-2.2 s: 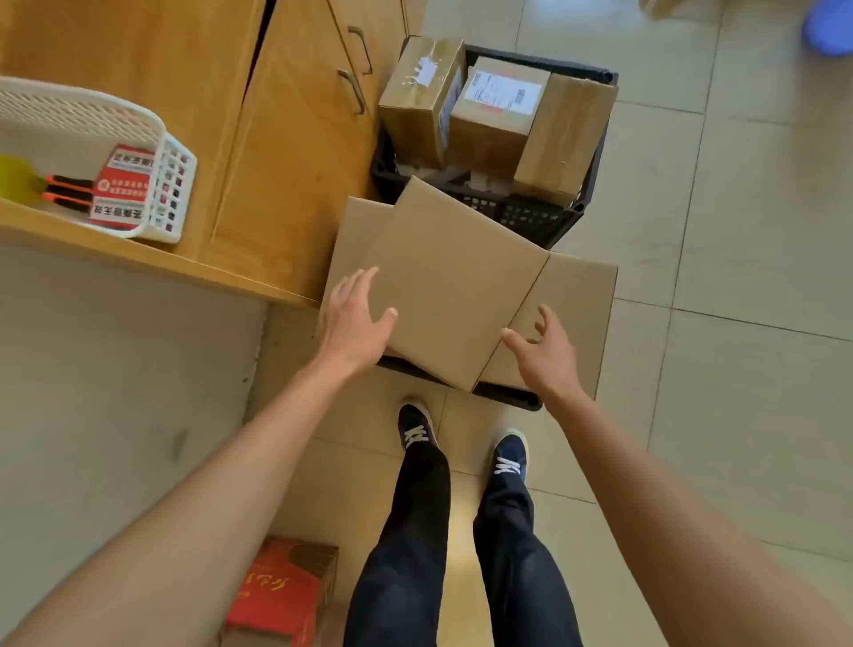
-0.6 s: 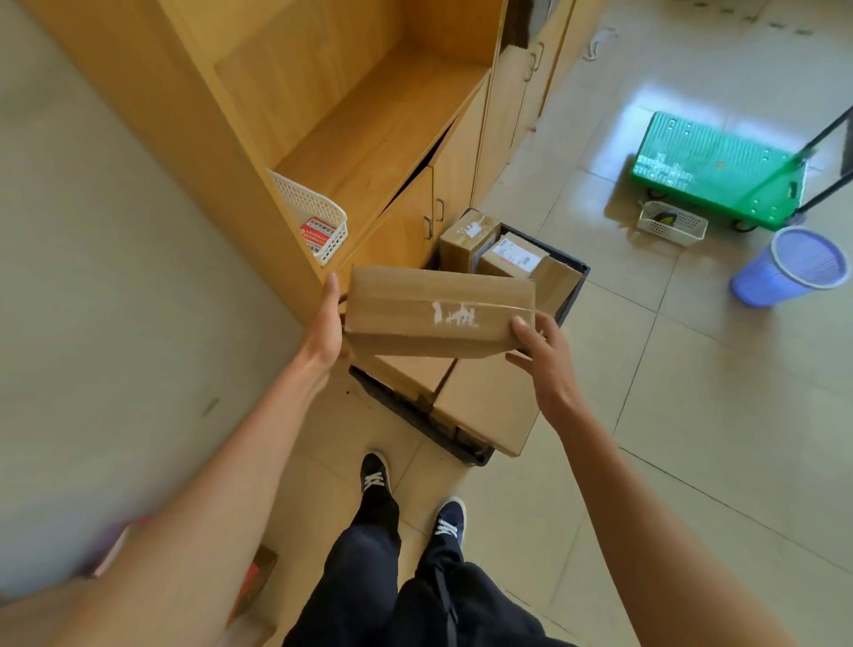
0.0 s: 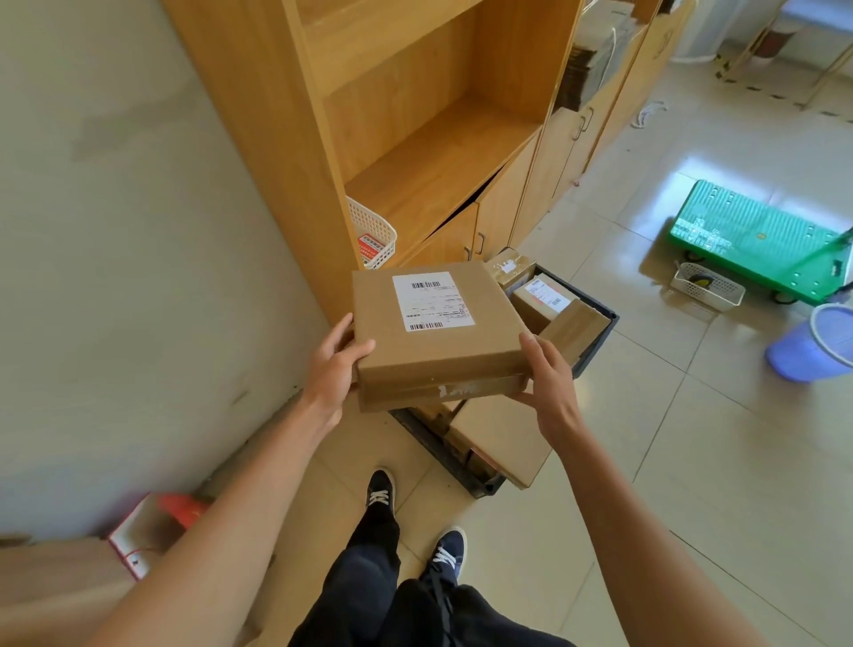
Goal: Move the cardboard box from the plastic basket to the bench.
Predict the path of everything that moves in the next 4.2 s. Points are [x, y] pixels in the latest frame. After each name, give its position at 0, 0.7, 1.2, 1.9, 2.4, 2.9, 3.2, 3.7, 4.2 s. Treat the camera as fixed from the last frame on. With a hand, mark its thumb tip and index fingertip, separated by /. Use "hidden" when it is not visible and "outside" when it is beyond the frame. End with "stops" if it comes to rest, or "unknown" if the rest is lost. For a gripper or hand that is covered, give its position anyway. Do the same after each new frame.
flat square cardboard box with shipping label: [440, 331] [222, 397] outside outside hidden hidden hidden hidden hidden
left hand: [375, 343]/[355, 314] [149, 427]/[110, 408] outside unknown
right hand: [520, 335]/[518, 335] [351, 372]/[353, 347] outside outside unknown

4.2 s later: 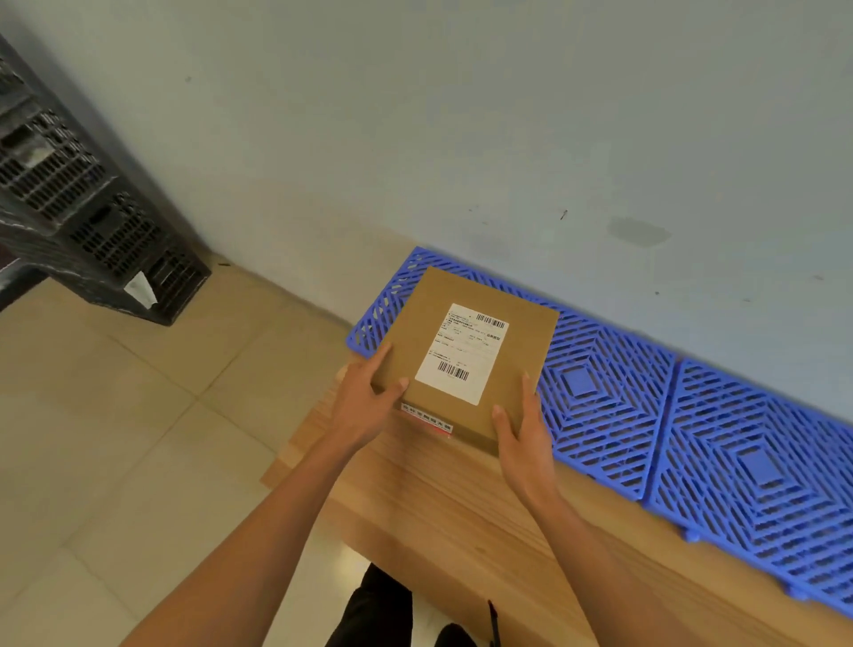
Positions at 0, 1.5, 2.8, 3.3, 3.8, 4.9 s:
flat square cardboard box with shipping label: [465, 356] [411, 283] [472, 509] hidden hidden hidden
left hand: [404, 377]/[386, 341] [378, 326]/[384, 305] outside outside unknown
right hand: [496, 405]/[529, 371] [445, 347]/[457, 324] outside outside unknown

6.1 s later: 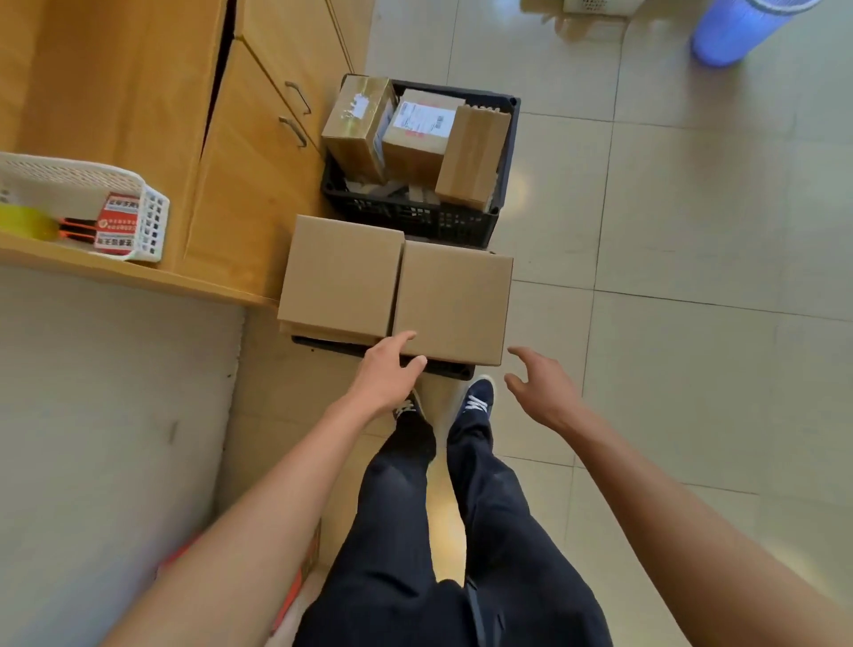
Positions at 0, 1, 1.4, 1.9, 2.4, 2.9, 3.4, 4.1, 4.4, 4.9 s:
flat square cardboard box with shipping label: [452, 302] [452, 302] [457, 303] [469, 289] [434, 223] [385, 163] [400, 164] [234, 317] [122, 487] outside
left hand: [422, 354]/[412, 327] [420, 310]/[417, 296] [419, 311]/[417, 296] [420, 297]/[418, 286] [360, 206]/[318, 179] [244, 137]/[239, 136] [193, 182]/[223, 175] [110, 485]/[67, 462] outside outside
right hand: [509, 375]/[512, 348] [480, 331]/[495, 288] [496, 341]/[498, 294] [504, 324]/[525, 274] [494, 261]/[535, 186] [455, 144]/[484, 132] [517, 128]/[509, 109] [380, 319]/[373, 257] [244, 453]/[235, 405] outside

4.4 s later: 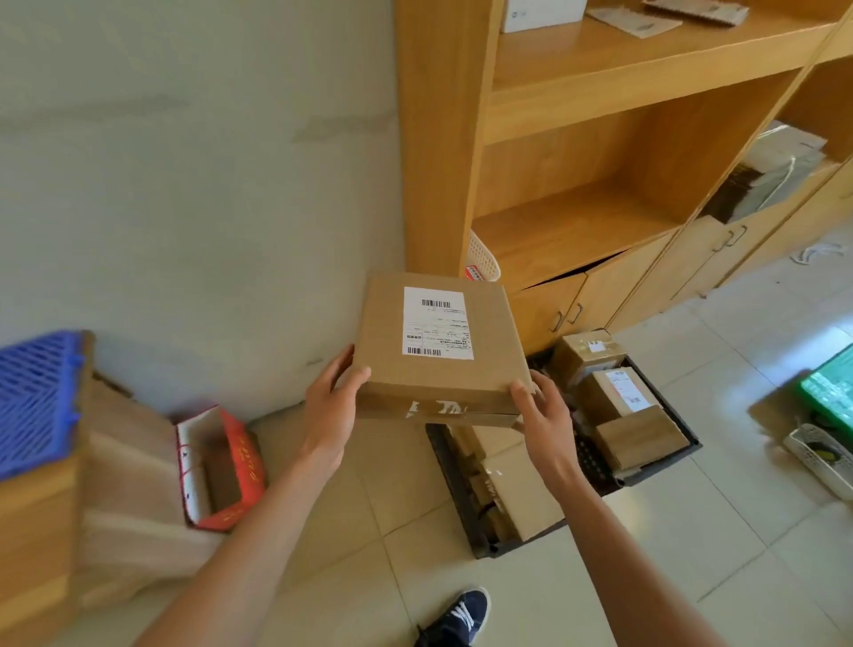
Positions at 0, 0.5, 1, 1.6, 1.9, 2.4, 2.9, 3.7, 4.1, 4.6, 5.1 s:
flat square cardboard box with shipping label: [441, 347] [205, 417] outside outside outside outside outside outside outside outside outside
left hand: [369, 366]/[368, 342] [48, 502]/[51, 468] outside outside outside unknown
right hand: [515, 381]/[518, 368] [280, 427]/[299, 402] outside/[32, 478] outside outside outside outside outside outside outside outside

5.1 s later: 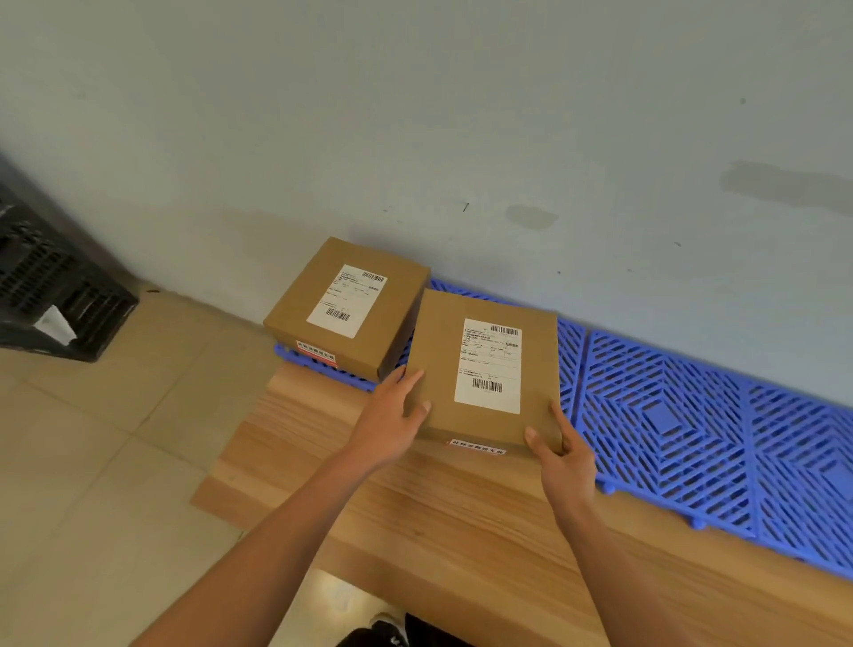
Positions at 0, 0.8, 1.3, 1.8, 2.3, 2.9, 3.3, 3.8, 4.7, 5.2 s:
flat square cardboard box with shipping label: [482, 372] [476, 355] [476, 348] [476, 347] [475, 348] [475, 348] [475, 348] hidden hidden hidden
left hand: [427, 398]/[418, 366] [394, 371]/[395, 341] [394, 380]/[398, 348] [392, 369]/[400, 348] [447, 368]/[455, 349] outside/[771, 617] outside outside outside outside
right hand: [527, 431]/[552, 402] [498, 396]/[526, 373] [492, 389]/[521, 369] [490, 390]/[522, 373] [529, 409]/[541, 397] outside outside outside outside outside

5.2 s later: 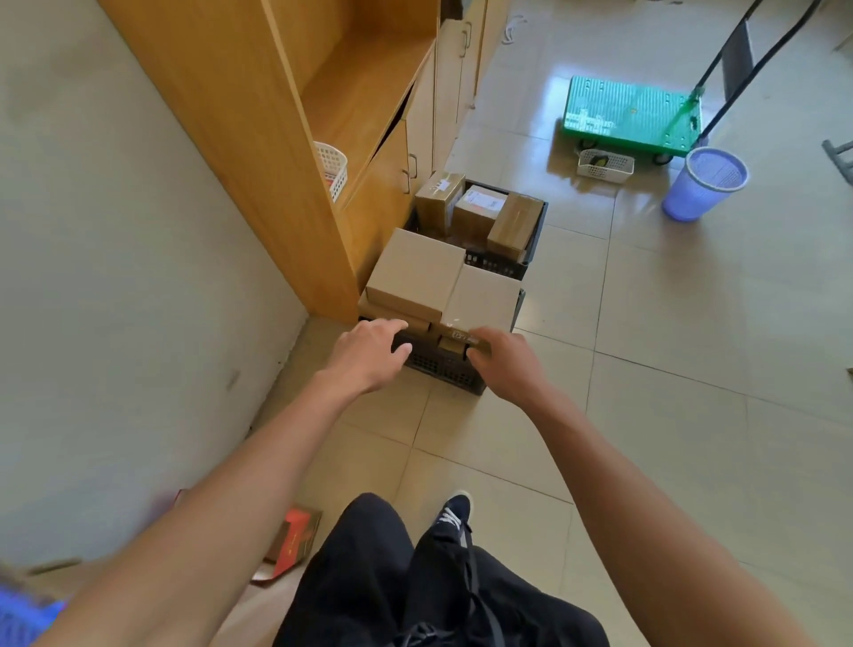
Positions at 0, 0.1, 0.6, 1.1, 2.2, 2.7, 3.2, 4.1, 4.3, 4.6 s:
flat square cardboard box with shipping label: [416, 273] [416, 273] [416, 273] [416, 273] [422, 267] [440, 244] [458, 217] [454, 202] [455, 188] [457, 163]
left hand: [409, 342]/[404, 321] [409, 321]/[404, 304] [400, 258]/[398, 252] [396, 255]/[391, 247] [393, 252]/[379, 241] [405, 228]/[391, 219] [410, 188]/[402, 195] [398, 195]/[381, 196] [402, 192]/[378, 190] [446, 171]/[398, 167]
right hand: [473, 350]/[467, 337] [471, 330]/[464, 323] [447, 272]/[450, 264] [446, 280]/[451, 269] [450, 263]/[456, 254] [482, 213]/[485, 236] [517, 183]/[514, 207] [524, 204]/[516, 200] [519, 176]/[520, 187] [476, 172]/[515, 181]

